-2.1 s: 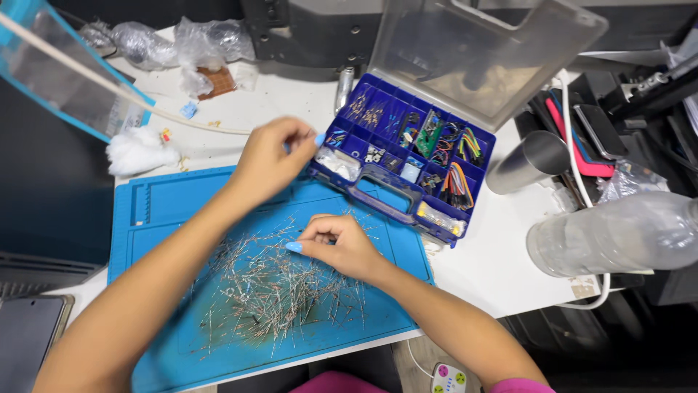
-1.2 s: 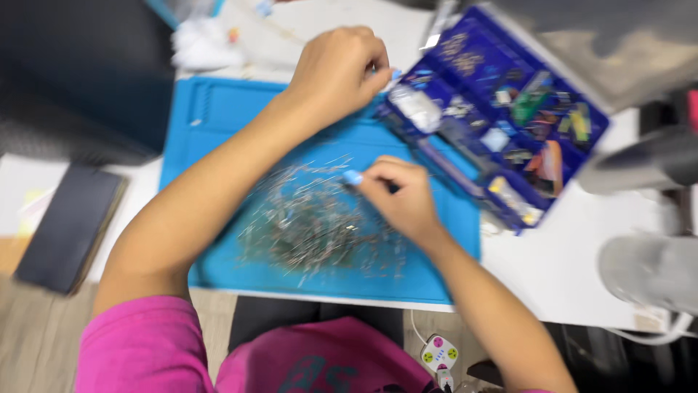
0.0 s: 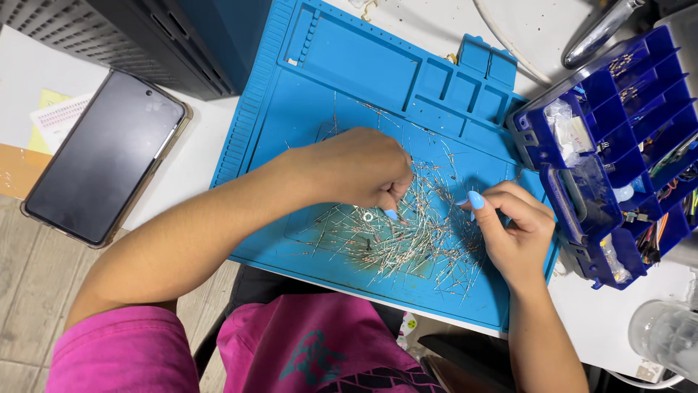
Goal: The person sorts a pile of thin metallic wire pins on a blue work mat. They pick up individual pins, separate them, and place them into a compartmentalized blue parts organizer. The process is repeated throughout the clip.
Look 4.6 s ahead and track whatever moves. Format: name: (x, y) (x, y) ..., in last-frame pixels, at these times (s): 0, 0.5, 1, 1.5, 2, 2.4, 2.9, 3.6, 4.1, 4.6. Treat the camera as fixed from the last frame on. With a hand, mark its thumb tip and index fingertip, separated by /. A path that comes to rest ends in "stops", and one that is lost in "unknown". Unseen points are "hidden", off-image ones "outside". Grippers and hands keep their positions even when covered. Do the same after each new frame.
small blue component with wire leads: hidden hidden hidden hidden (412, 202) (439, 221) (568, 155) (589, 101) (614, 114) hidden
left hand: (389, 211)/(384, 203) (407, 198)/(400, 192) (376, 203)/(380, 199) (393, 206)/(396, 198) (403, 210)/(412, 205) (429, 227)/(431, 228) (566, 156)/(577, 148) (590, 89)/(598, 84) (512, 155)/(532, 145) (419, 232)/(426, 209)
right hand: (474, 191)/(466, 210) (470, 196)/(462, 215) (466, 195)/(461, 216) (470, 204)/(472, 224) (475, 211)/(474, 230) (449, 209)/(451, 225) (475, 210)/(474, 228) (480, 210)/(479, 231) (474, 210)/(475, 232) (451, 205)/(466, 228)

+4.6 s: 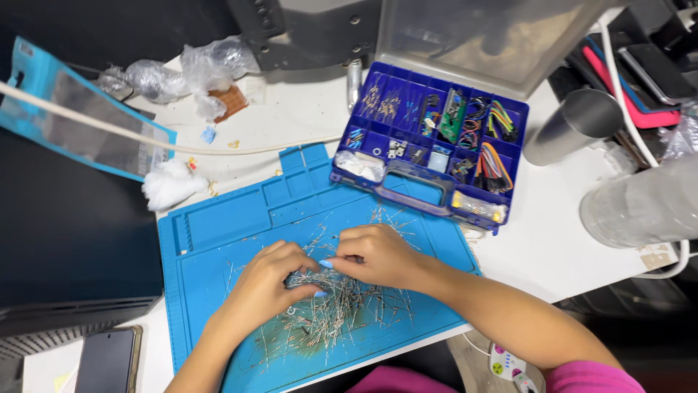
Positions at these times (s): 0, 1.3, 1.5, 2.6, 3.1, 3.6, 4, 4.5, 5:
left hand: (324, 296)/(319, 275) (315, 288)/(315, 279) (322, 292)/(318, 282) (313, 278)/(318, 267) (309, 271)/(315, 254) (308, 279)/(311, 271) (312, 300)/(312, 293) (312, 300)/(311, 292) (313, 291)/(317, 289)

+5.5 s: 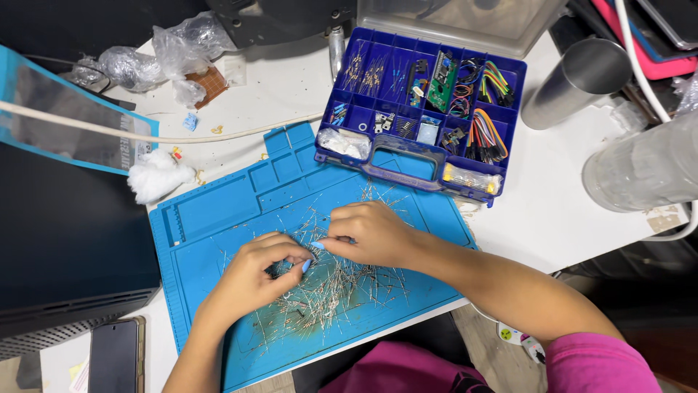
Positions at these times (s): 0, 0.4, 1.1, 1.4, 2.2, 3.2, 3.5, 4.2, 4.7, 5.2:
pile of thin metal wire pins: (318, 287) (318, 287) (318, 287) (318, 287) (318, 287) (318, 287) (318, 287) (318, 287) (294, 288) (291, 287)
small blue component with wire leads: (310, 258) (306, 253) (313, 256) (309, 258) (321, 134) (341, 102) (343, 110) hidden hidden hidden
left hand: (304, 265)/(313, 264) (300, 262)/(310, 255) (305, 266)/(319, 253) (298, 262)/(312, 264) (320, 140)/(320, 133) (330, 105)/(342, 96) (318, 114)/(331, 106) (303, 269)/(301, 243) (287, 263)/(288, 256) (287, 266)/(287, 258)
right hand: (324, 236)/(343, 247) (321, 243)/(343, 248) (322, 237)/(349, 242) (321, 240)/(348, 246) (328, 237)/(348, 245) (329, 233)/(346, 241) (329, 232)/(347, 240) (322, 235)/(339, 245) (313, 236)/(327, 244) (319, 235)/(327, 235)

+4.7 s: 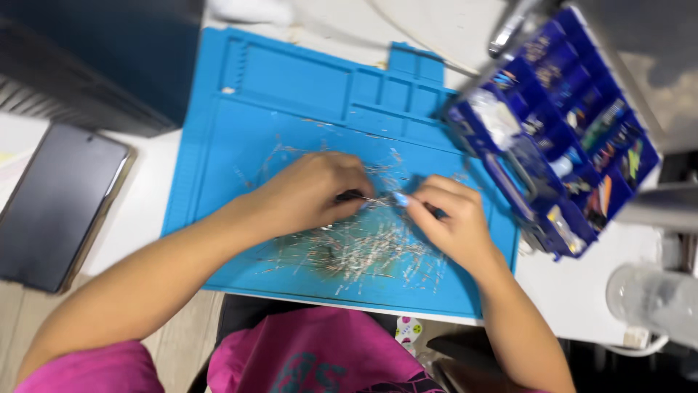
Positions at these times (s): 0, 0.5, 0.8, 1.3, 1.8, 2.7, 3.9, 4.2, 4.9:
thin metal wire pin: hidden hidden hidden (398, 204) (405, 205) (418, 204) (444, 201) (607, 56) hidden
left hand: (362, 206)/(367, 200) (358, 208)/(364, 201) (356, 212)/(361, 191) (364, 201)/(362, 202) (375, 218)/(374, 202) (386, 225)/(388, 212) (390, 222)/(376, 236) (383, 217)/(379, 225) (360, 213)/(359, 196)
right hand: (404, 198)/(410, 213) (410, 200)/(423, 207) (387, 218)/(384, 193) (406, 210)/(406, 206) (416, 210)/(413, 203) (428, 202)/(426, 203) (455, 199)/(457, 202) (614, 58)/(612, 65) (439, 181)/(440, 176)

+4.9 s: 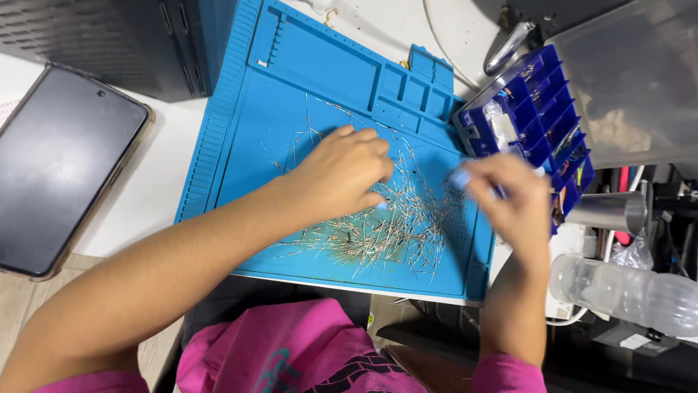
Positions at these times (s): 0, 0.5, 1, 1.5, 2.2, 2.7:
thin metal wire pin: hidden (405, 195) (418, 192) (431, 189) (424, 192) (427, 196)
left hand: (376, 201)/(377, 185) (381, 197)/(375, 197) (407, 197)/(406, 198) (400, 205)/(402, 203) (419, 199)/(415, 205) (424, 206)/(421, 214)
right hand: (457, 173)/(459, 169) (423, 207)/(420, 193) (424, 197)/(420, 188) (444, 185)/(439, 187) (434, 187)/(429, 192) (436, 194)/(433, 192)

